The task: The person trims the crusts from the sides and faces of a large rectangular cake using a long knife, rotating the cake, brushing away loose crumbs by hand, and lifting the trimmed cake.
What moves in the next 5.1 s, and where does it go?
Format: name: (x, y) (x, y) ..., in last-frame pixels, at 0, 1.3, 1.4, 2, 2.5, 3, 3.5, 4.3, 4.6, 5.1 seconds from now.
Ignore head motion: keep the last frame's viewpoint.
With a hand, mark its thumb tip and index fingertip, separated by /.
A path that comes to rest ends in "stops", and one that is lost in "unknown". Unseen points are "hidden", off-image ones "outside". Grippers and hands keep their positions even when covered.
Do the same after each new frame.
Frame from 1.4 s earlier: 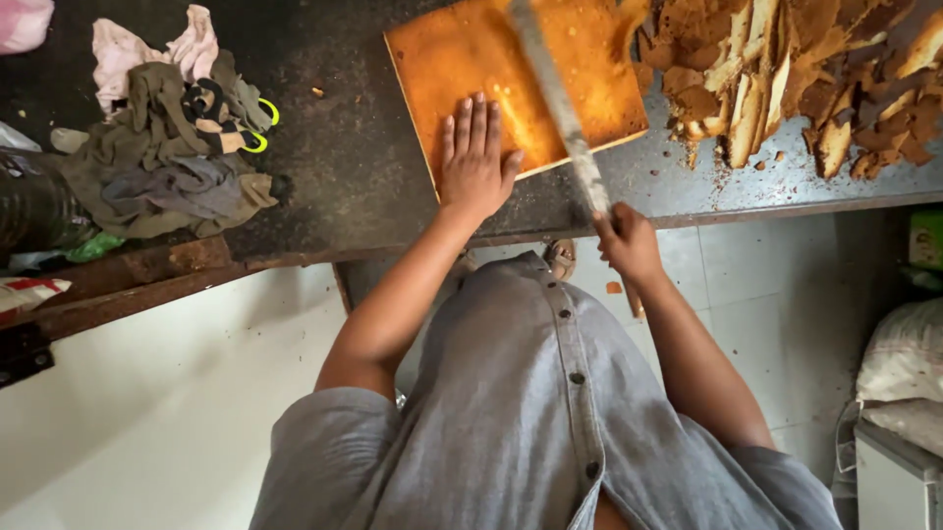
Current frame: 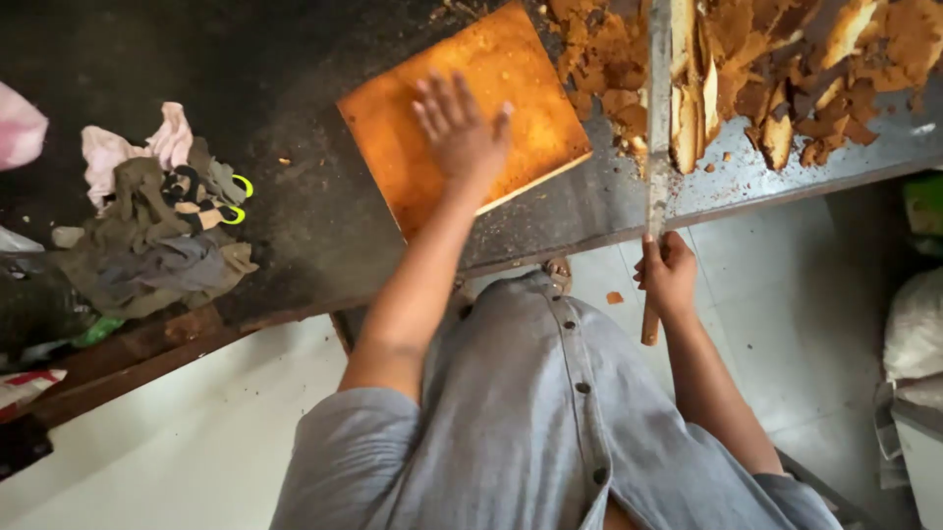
large rectangular cake: (464, 121) (461, 123) (461, 140) (479, 160) (486, 145) (483, 141) (482, 140) (476, 139) (476, 151) (477, 155)
long knife with wooden handle: (657, 155) (606, 97) (606, 97) (630, 111) (617, 123) (595, 125) (592, 125) (583, 138) (595, 207) (541, 174)
left hand: (514, 115)/(467, 76) (391, 164)/(363, 163) (377, 169)/(369, 165) (395, 178)/(350, 173) (497, 166)/(447, 127) (570, 137)/(542, 90) (569, 134)/(543, 88) (567, 138)/(541, 89) (562, 142)/(538, 93) (561, 148)/(535, 100)
right hand: (647, 236)/(648, 252) (547, 129)/(570, 111) (546, 152)/(570, 139) (649, 173)/(657, 157) (623, 171)/(630, 193) (605, 178)/(613, 199) (606, 178)/(614, 201) (604, 199)/(608, 218) (605, 241)/(611, 255) (572, 217)/(581, 236)

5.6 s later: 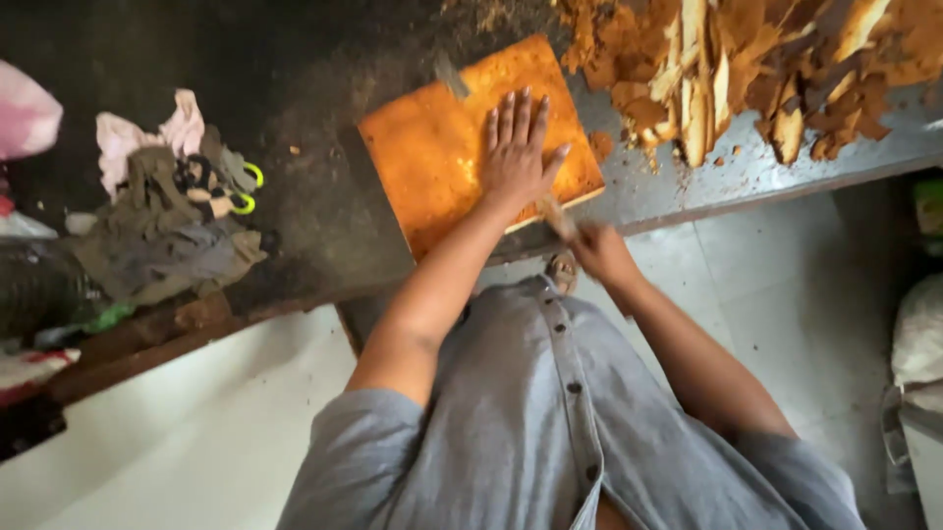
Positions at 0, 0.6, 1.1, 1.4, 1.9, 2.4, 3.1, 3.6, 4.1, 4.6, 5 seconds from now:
large rectangular cake: (480, 147) (467, 149) (462, 147) (461, 146) (455, 147) (459, 143) (477, 141) (491, 143) (502, 157) (524, 148) (524, 155)
long knife with wooden handle: (538, 188) (598, 165) (612, 178) (537, 184) (519, 223) (490, 209) (488, 228) (477, 228) (519, 236) (531, 207) (635, 161)
thin brown sheet of cake crust: hidden (576, 60) (629, 66) stops
left hand: (565, 153)/(542, 104) (497, 183)/(465, 136) (490, 182)/(456, 137) (488, 182)/(454, 136) (484, 182)/(450, 135) (485, 181)/(451, 135) (469, 201)/(436, 158) (475, 201)/(447, 161) (466, 192)/(438, 148) (461, 184)/(419, 152) (477, 181)/(435, 149)
right hand: (568, 242)/(581, 255) (607, 211)/(610, 233) (615, 187)/(608, 211) (560, 242)/(570, 264) (540, 262)/(554, 280) (517, 266)/(528, 281) (514, 268)/(529, 282) (513, 272)/(526, 285) (552, 281)/(563, 300) (570, 250)/(580, 251) (647, 207)/(656, 217)

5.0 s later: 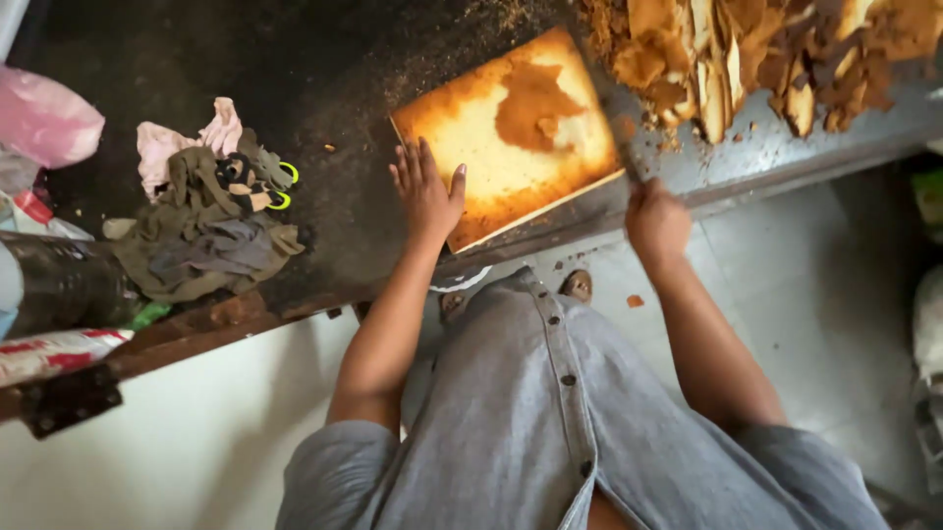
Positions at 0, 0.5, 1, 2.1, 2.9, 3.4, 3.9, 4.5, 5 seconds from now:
large rectangular cake: (507, 140) (492, 145) (492, 142) (493, 94) (498, 99) (494, 102) (497, 107) (487, 107) (484, 102)
long knife with wooden handle: (619, 140) (664, 114) (621, 117) (588, 154) (588, 198) (575, 205) (562, 199) (572, 151) (501, 184)
left hand: (463, 168)/(420, 138) (550, 212)/(504, 164) (431, 203)/(383, 186) (564, 149)/(559, 104) (550, 158)/(544, 114) (540, 147)/(531, 103) (534, 176)/(520, 133) (507, 161)/(482, 122) (509, 181)/(486, 140)
right hand: (632, 185)/(643, 195) (671, 162)/(681, 170) (637, 179)/(642, 192) (606, 200)/(610, 227) (608, 238)/(614, 264) (605, 253)/(610, 275) (588, 249)/(595, 269) (596, 210)/(600, 231) (535, 226)/(548, 239)

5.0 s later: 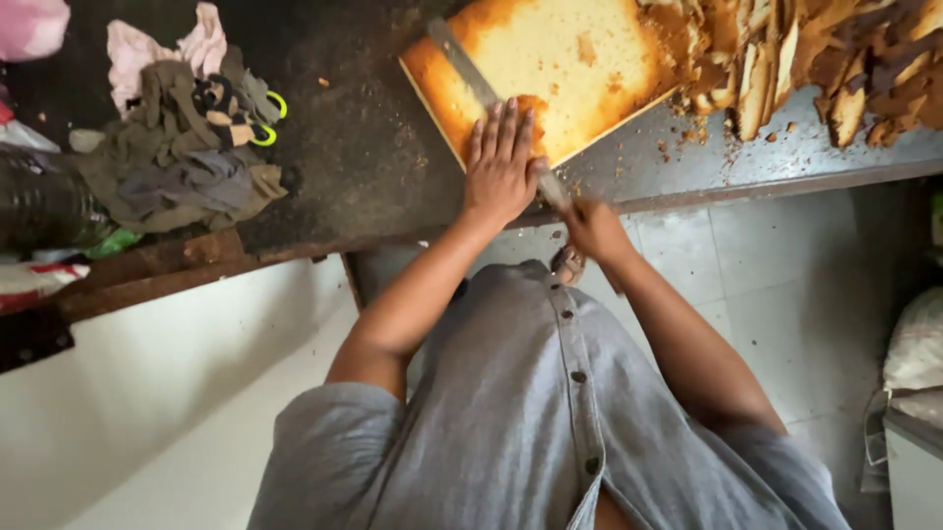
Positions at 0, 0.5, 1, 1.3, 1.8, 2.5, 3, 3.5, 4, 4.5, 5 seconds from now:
large rectangular cake: (536, 66) (529, 71) (525, 62) (530, 69) (539, 69) (532, 58) (513, 25) (489, 10) outside outside outside
long knife with wooden handle: (530, 159) (558, 174) (531, 203) (489, 165) (520, 164) (710, 87) (617, 32) outside outside (639, 7) (610, 46)
left hand: (543, 158)/(527, 110) (516, 161)/(497, 115) (515, 158)/(496, 112) (514, 156)/(495, 111) (490, 72)/(449, 20) (499, 180)/(488, 127) (476, 133)/(396, 89) (421, 34)/(416, 36) outside (609, 30)/outside (610, 31)/outside
right hand: (559, 210)/(569, 226) (583, 224)/(591, 246) (558, 242)/(570, 262) (527, 216)/(541, 231) (568, 207)/(581, 212) (707, 145)/(709, 155) (608, 88)/(616, 91) outside (609, 60)/(606, 79) (637, 55)/(631, 86) (617, 108)/(620, 132)

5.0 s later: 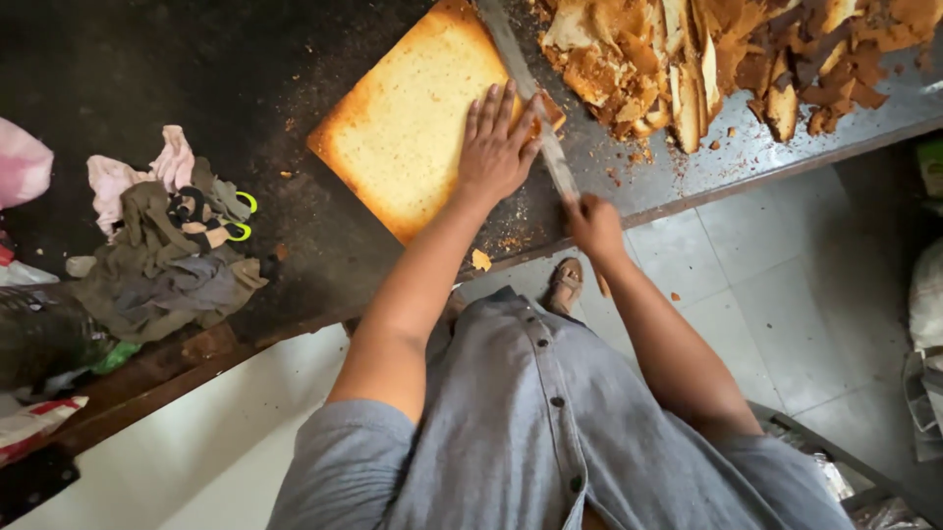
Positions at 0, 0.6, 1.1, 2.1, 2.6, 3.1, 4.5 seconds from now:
large rectangular cake: (435, 124) (430, 132) (427, 142) (426, 150) (425, 144) (420, 145) (417, 141)
long knife with wooden handle: (547, 140) (558, 150) (512, 181) (496, 224) (503, 223) (484, 259) (478, 198)
left hand: (539, 139)/(535, 95) (519, 171)/(509, 125) (509, 172)/(501, 129) (484, 193)/(469, 152) (466, 207)/(451, 165) (461, 204)/(441, 164) (387, 123)/(338, 89)
right hand: (566, 196)/(575, 214) (578, 216)/(583, 240) (540, 234)/(552, 245) (530, 272)/(543, 280) (544, 270)/(558, 284) (525, 296)/(548, 302) (526, 255)/(543, 265)

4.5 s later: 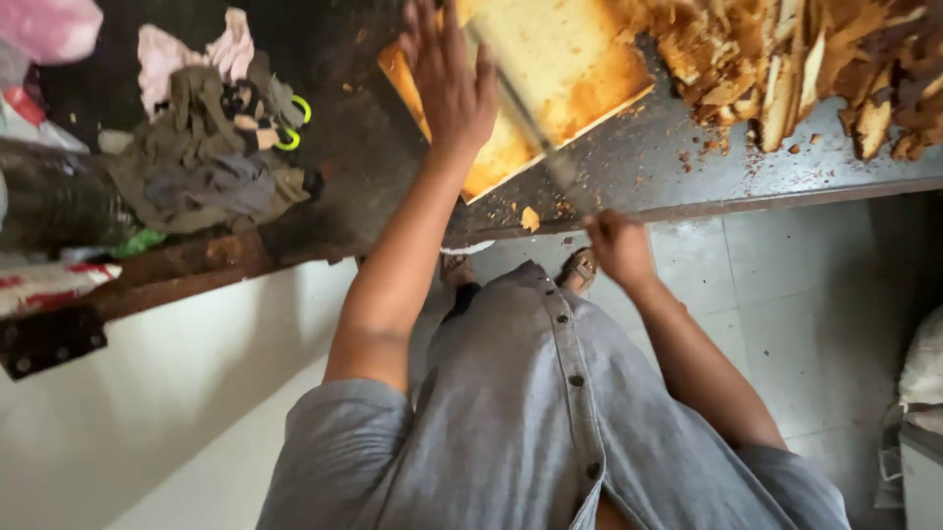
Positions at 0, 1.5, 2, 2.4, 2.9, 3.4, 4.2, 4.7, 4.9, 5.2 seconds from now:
large rectangular cake: (517, 71) (516, 66) (510, 88) (506, 84) (496, 95) (503, 86) (492, 78) stops
long knife with wooden handle: (550, 152) (634, 108) (635, 100) (658, 97) (694, 104) (648, 124) (628, 152) (613, 146) (607, 168) (629, 144)
left hand: (492, 43)/outside (581, 108)/(560, 55) (583, 121)/(562, 69) (571, 140)/(553, 89) (531, 242)/(532, 241) (575, 160)/(578, 99) (592, 156)/(604, 90) (593, 163)/(609, 88) (597, 170)/(606, 90) (490, 70)/outside
right hand: (587, 218)/(600, 232) (658, 191)/(658, 150) (669, 168)/(659, 126) (678, 163)/(678, 146) (695, 203)/(692, 196) (658, 196)/(676, 174) (626, 214)/(641, 186) (615, 215)/(627, 185) (615, 233)/(627, 202) (625, 213)/(627, 213)

